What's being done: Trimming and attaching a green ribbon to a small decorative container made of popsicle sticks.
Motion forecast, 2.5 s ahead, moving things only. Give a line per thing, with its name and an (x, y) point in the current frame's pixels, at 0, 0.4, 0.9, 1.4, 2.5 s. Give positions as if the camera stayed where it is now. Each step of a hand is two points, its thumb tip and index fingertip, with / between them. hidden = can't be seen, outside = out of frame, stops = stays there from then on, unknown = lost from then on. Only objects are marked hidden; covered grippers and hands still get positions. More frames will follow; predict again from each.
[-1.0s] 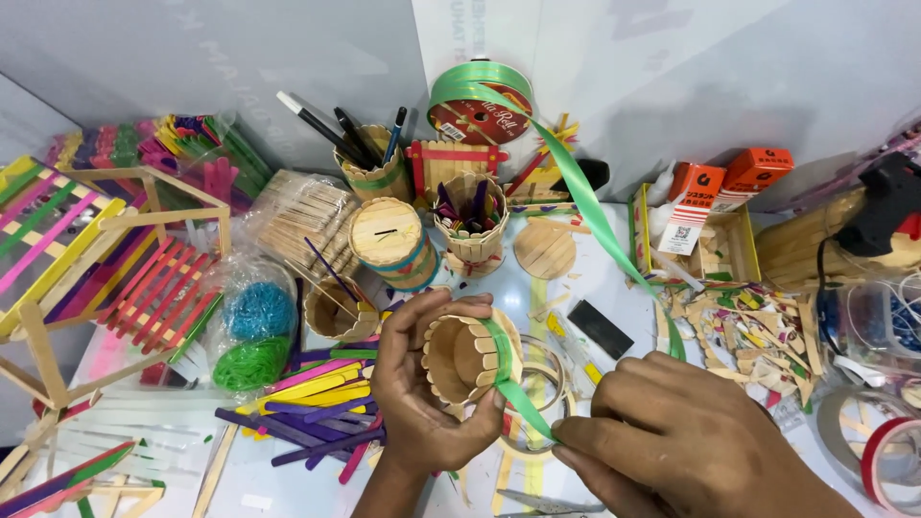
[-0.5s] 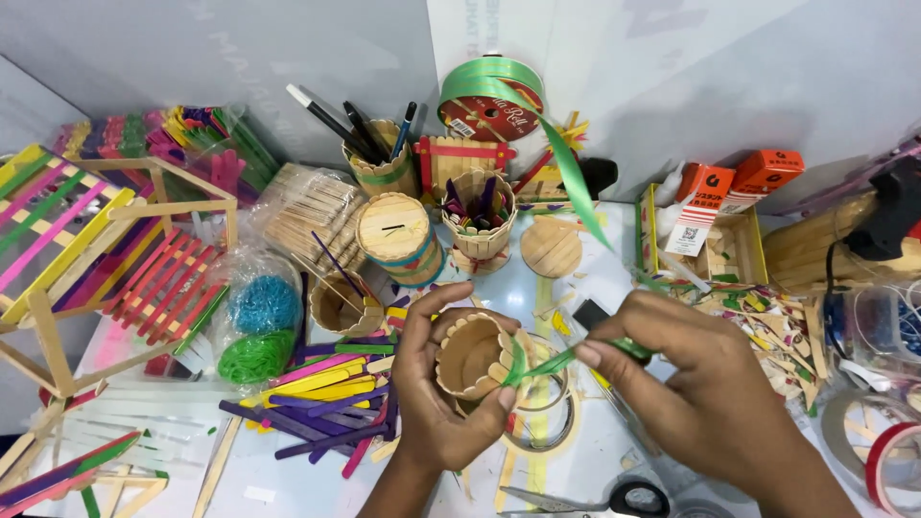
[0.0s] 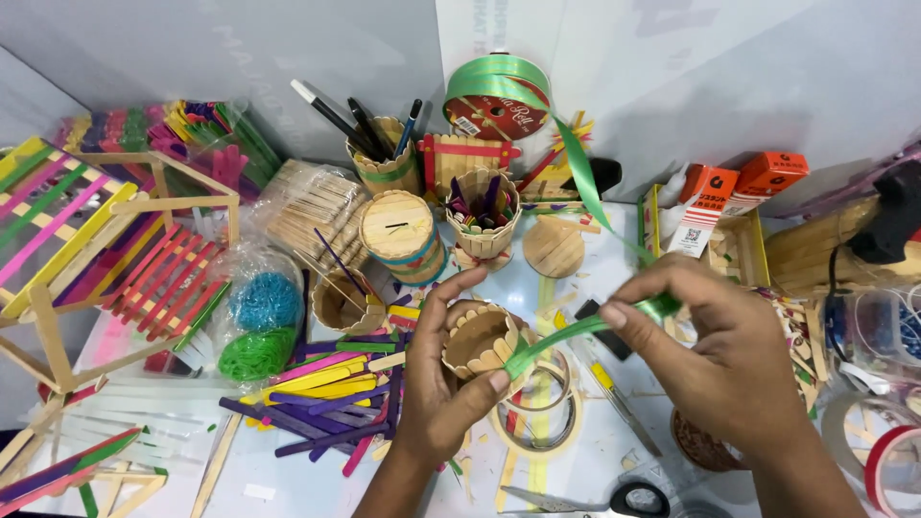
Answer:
small popsicle-stick container: (482, 342) (467, 331) (445, 331) (440, 330) (500, 338)
green satin ribbon: (564, 335) (512, 286) (489, 278) (488, 277) (499, 274)
yellow and clear utility knife: (607, 386) (607, 386) (591, 376) (619, 359) (662, 383)
left hand: (505, 373)/(481, 272) (484, 355)/(467, 263) (456, 358)/(441, 254) (450, 355)/(437, 256) (526, 369)/(479, 269)
right hand: (608, 311)/(616, 309) (607, 385)/(593, 354) (591, 405)/(618, 406) (627, 386)/(637, 393) (599, 430)/(617, 318)

